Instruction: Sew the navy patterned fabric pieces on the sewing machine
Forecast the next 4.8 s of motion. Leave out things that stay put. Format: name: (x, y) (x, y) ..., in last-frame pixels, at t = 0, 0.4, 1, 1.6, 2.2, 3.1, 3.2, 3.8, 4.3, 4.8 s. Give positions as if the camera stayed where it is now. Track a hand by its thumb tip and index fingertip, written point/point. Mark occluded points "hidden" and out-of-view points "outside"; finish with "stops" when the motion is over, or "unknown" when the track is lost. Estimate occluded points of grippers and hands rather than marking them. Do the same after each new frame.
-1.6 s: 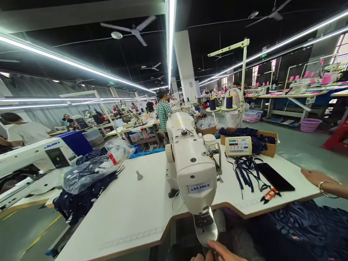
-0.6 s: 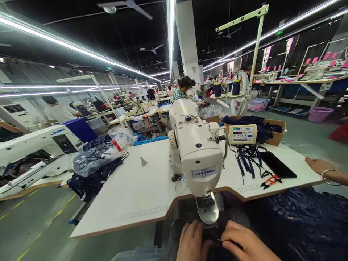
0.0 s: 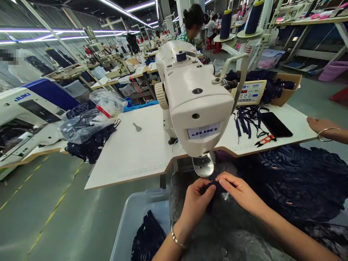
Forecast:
navy patterned garment piece: (214, 188) (201, 190) (208, 187) (210, 186) (206, 172) (204, 171) (205, 171) (202, 166) stops
left hand: (215, 186)/(215, 188) (206, 191)/(209, 193) (217, 194)/(217, 185) (220, 194)/(222, 186) (201, 176)/(205, 169) (206, 184)/(212, 173) (206, 183)/(212, 172) (209, 176)/(207, 163) stops
right hand: (220, 180)/(215, 186) (205, 181)/(200, 185) (223, 190)/(225, 193) (228, 191)/(229, 196) (211, 169)/(208, 170) (209, 155)/(212, 160) (209, 155)/(212, 160) (206, 151)/(207, 154) (206, 148)/(203, 149) (205, 148)/(202, 149)

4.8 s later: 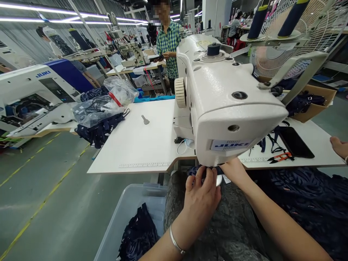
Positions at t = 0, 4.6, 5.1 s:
navy patterned garment piece: (207, 173) (285, 230) (234, 213)
right hand: (216, 156)/(212, 156) (302, 169)/(303, 182) (226, 227)/(215, 203)

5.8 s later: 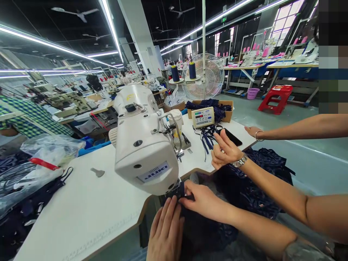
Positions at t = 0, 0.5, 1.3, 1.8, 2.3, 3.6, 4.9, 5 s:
navy patterned garment piece: (196, 225) (194, 223) (184, 225) (185, 224) (186, 222) (188, 221) (186, 220) (186, 219)
left hand: (177, 219)/(178, 207) (180, 218)/(186, 202) (183, 214)/(180, 198) (183, 214)/(180, 197) (182, 214)/(180, 197) (181, 213)/(179, 199) (171, 222)/(179, 198) (172, 222)/(179, 198)
right hand: (182, 201)/(186, 196) (189, 194)/(192, 193) (181, 188)/(182, 194) (180, 186)/(183, 193) (181, 186)/(185, 193) (194, 196)/(195, 197) (182, 184)/(183, 183) (182, 184)/(184, 184)

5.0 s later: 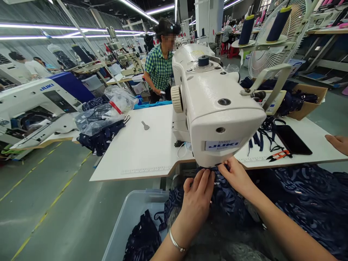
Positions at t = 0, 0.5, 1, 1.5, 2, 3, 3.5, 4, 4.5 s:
navy patterned garment piece: (215, 194) (218, 196) (224, 194) (224, 196) (222, 192) (220, 197) stops
thin navy strap: hidden hidden (257, 136) (248, 137) (243, 142) (236, 158) (230, 159) (229, 160) (227, 161)
left hand: (201, 189)/(213, 174) (198, 191)/(212, 172) (197, 190)/(214, 172) (199, 189)/(211, 177) (226, 212)/(217, 177) (210, 193)/(219, 183) (213, 194)/(221, 183) (212, 193)/(219, 181) (212, 195)/(221, 184)
right hand: (218, 163)/(219, 164) (217, 162)/(218, 164) (229, 152)/(228, 157) (241, 146)/(245, 152) (237, 162)/(234, 164) (221, 167)/(219, 163) (218, 167)/(216, 164) stops

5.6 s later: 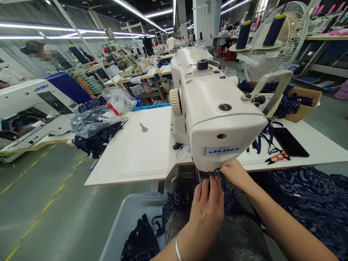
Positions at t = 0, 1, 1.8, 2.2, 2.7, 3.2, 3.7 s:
navy patterned garment piece: (217, 194) (217, 193) (227, 184) (229, 191) (220, 197) (221, 195) (226, 194)
thin navy strap: (217, 173) (219, 174) (234, 150) (235, 150) hidden hidden (230, 150)
right hand: (215, 161)/(211, 160) (213, 160)/(208, 161) (205, 157)/(205, 152) (208, 157)/(206, 153) (212, 159)/(206, 159) (212, 158)/(207, 158) (207, 159)/(203, 156)

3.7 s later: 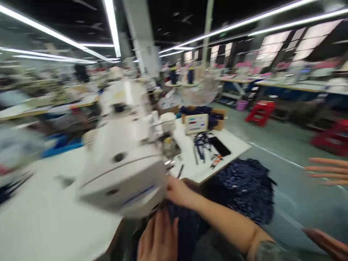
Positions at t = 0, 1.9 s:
navy patterned garment piece: (182, 225) (192, 240)
right hand: (159, 192)/(155, 190) (187, 235)/(180, 233)

